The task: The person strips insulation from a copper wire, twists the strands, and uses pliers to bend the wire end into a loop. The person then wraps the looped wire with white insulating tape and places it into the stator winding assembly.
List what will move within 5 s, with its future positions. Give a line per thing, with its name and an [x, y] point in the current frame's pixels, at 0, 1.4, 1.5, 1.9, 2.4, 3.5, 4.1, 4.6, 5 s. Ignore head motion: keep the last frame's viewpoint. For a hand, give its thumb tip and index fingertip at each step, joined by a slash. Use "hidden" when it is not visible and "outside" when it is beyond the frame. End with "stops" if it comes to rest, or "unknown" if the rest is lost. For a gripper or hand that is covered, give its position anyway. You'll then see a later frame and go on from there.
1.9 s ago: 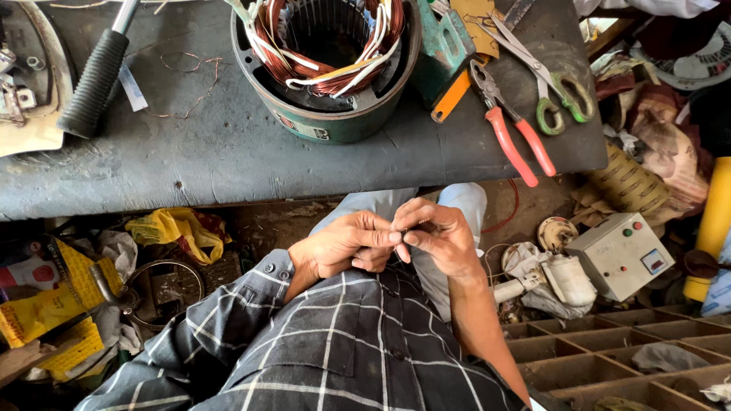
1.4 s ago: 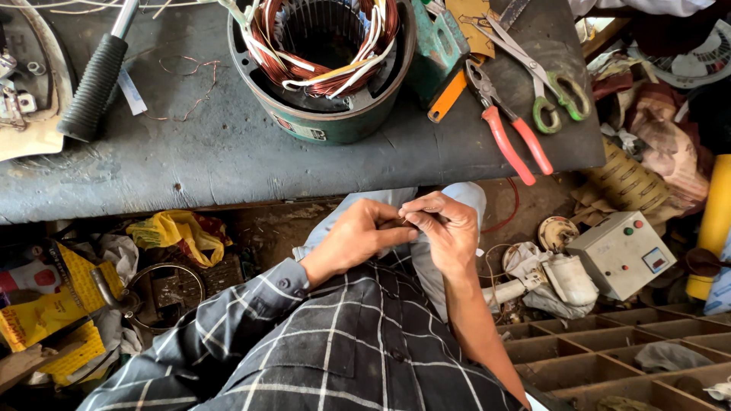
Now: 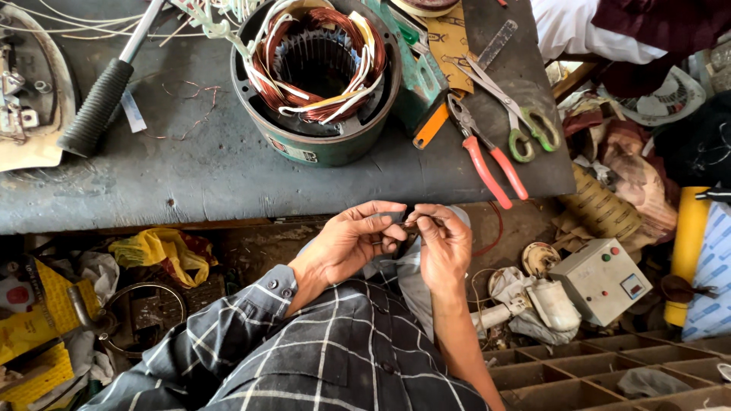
left hand: [384, 217]/[399, 209] [394, 233]/[393, 214] [395, 231]/[391, 215] [392, 234]/[383, 225] [396, 238]/[387, 235] [410, 250]/[389, 249] [396, 247]/[382, 249] [399, 260]/[399, 259] [404, 253]/[383, 277]
right hand: [421, 220]/[421, 209] [414, 213]/[411, 208] [415, 213]/[412, 207] [411, 218]/[409, 208] [414, 221]/[415, 214] [426, 220]/[424, 212] [409, 223]/[403, 212] [418, 212]/[413, 200] [419, 212]/[410, 203]

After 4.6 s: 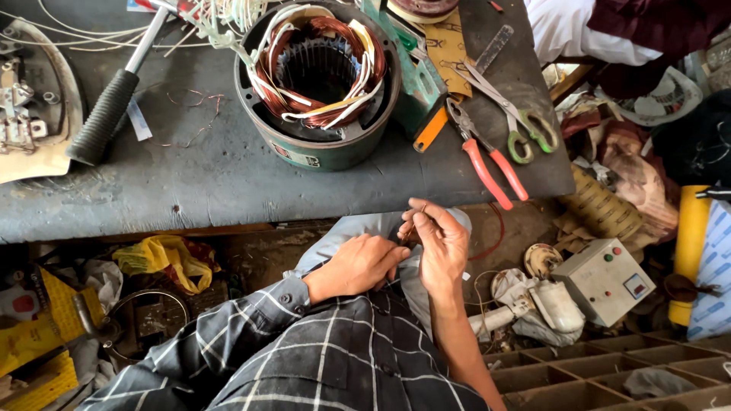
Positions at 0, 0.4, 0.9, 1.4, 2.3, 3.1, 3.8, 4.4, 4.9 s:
white cloth tape strip: hidden hidden hidden hidden [446, 270] [377, 270] [372, 255] [398, 287] [395, 266]
left hand: [401, 262]/[401, 262] [406, 255]/[386, 280] [407, 256]/[388, 286] [399, 250]/[404, 266] [430, 291]/[437, 284] [342, 266]/[353, 260] [190, 235]/[205, 229] [295, 279]/[295, 259] [396, 291]/[410, 241]
right hand: [419, 215]/[414, 203] [420, 215]/[411, 206] [419, 216]/[409, 210] [429, 221]/[425, 210] [487, 271]/[485, 264] [453, 268]/[457, 262] [526, 267]/[530, 262] [575, 277]/[579, 271] [405, 275]/[403, 260]

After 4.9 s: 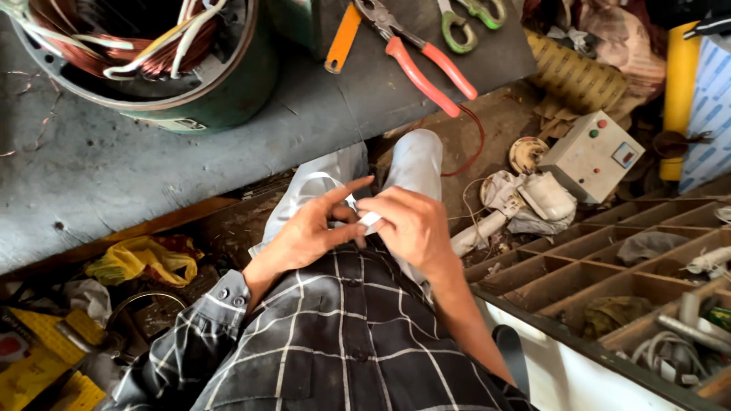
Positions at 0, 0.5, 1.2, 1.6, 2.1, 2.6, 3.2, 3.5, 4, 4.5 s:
short thin copper wire: hidden hidden hidden [379, 189] [376, 193] [376, 192] [372, 200] stops
white cloth tape strip: [356, 209] [347, 208] [342, 208] [341, 207] [337, 211] [337, 210] [338, 210] [339, 209] [341, 210] [344, 212]
left hand: [363, 235]/[368, 177] [304, 216]/[310, 184] [333, 210]/[344, 196] [323, 203]/[334, 211] [311, 220]/[323, 225] [311, 220]/[320, 226] [310, 216]/[315, 225] [309, 215]/[313, 225] [313, 211]/[322, 222] [316, 211]/[331, 212]
right hand: [369, 216]/[361, 202] [469, 191]/[465, 183] [393, 172]/[371, 174] [395, 174]/[382, 186] [385, 191]/[381, 180] [385, 185]/[384, 181] [380, 188]/[380, 188] [378, 191]/[378, 189] [370, 196]/[374, 189] [371, 195]/[373, 190]

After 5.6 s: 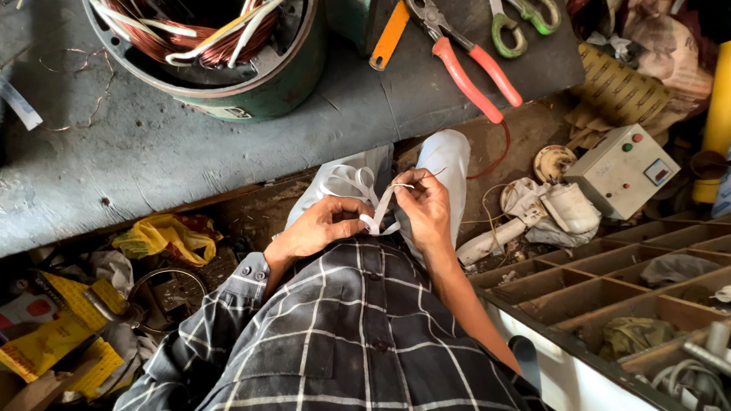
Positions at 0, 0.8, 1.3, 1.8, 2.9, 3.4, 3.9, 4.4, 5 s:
short thin copper wire: [432, 176] [386, 199] [384, 196] [385, 200] hidden hidden hidden [385, 198] [377, 184]
white cloth tape strip: [375, 211] [372, 207] [366, 202] [371, 211] [381, 197] [374, 218] [356, 196] [355, 191] [352, 191]
left hand: [364, 229]/[376, 222] [372, 203]/[375, 158] [373, 202]/[377, 151] [374, 207]/[376, 158] [333, 197]/[328, 159] [366, 208]/[372, 158] [362, 228]/[366, 218] [357, 216]/[359, 203] [354, 206]/[358, 198]
right hand: [397, 190]/[401, 182] [384, 201]/[383, 198] [384, 199]/[385, 191] [383, 206]/[391, 200] [509, 174]/[511, 145] [413, 205]/[400, 193] [394, 219]/[391, 203] [391, 206]/[384, 189] [388, 185]/[383, 174]

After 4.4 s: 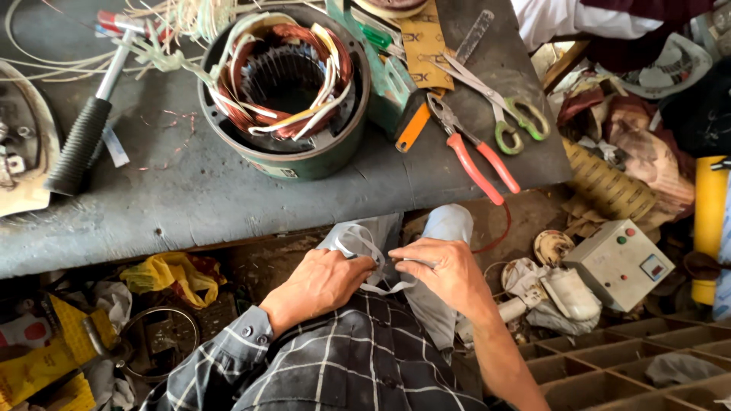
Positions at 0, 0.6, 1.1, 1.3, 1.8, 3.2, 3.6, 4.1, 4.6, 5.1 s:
short thin copper wire: [394, 260] [388, 247] [389, 242] [389, 246] [389, 248] [379, 249] [373, 239] [370, 238] [366, 233] [367, 233]
left hand: [367, 274]/[370, 262] [365, 265]/[369, 258] [364, 262]/[364, 256] [361, 263]/[365, 253] [362, 262]/[364, 255] [366, 257]/[364, 256] [359, 248]/[358, 246] [362, 245]/[364, 239] [357, 239]/[358, 238] [364, 241]/[362, 237]
right hand: [399, 268]/[395, 252] [398, 249]/[394, 239] [402, 242]/[396, 225] [405, 247]/[398, 235] [408, 254]/[405, 240] [397, 250]/[387, 241] [391, 246]/[381, 236] [382, 241]/[381, 234] [378, 236]/[370, 225] [386, 235]/[373, 223]

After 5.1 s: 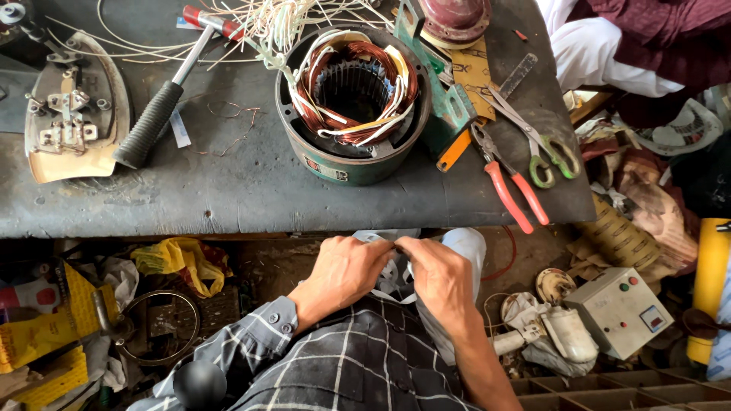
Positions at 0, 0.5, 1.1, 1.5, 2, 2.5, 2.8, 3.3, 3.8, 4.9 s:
short thin copper wire: [395, 247] [451, 212] [451, 141] [458, 73] [454, 125] [451, 173] [450, 202] hidden hidden hidden
white cloth tape strip: [392, 276] [381, 270] [391, 271] [420, 232] [414, 256] [382, 263] [363, 250] hidden hidden hidden
green motor stator with copper windings: [353, 104] [353, 104] [363, 110] [368, 117] [373, 129] [359, 165] [356, 161] [358, 167] [362, 178] [355, 168]
left hand: [392, 254]/[389, 249] [233, 58]/[272, 73] [323, 9]/[352, 12] [326, 14]/[357, 21] [328, 14]/[362, 24] [363, 38]/[389, 48] [353, 35]/[388, 47] [355, 38]/[386, 50] [356, 46]/[386, 57] [347, 54]/[379, 82]
right hand: [414, 251]/[403, 238] [474, 220]/[468, 207] [482, 139]/[473, 124] [482, 71]/[474, 65] [480, 104]/[480, 94] [462, 224]/[463, 214] [473, 186]/[472, 184] [424, 144]/[397, 140] [417, 186]/[391, 173] [375, 182]/[394, 176]

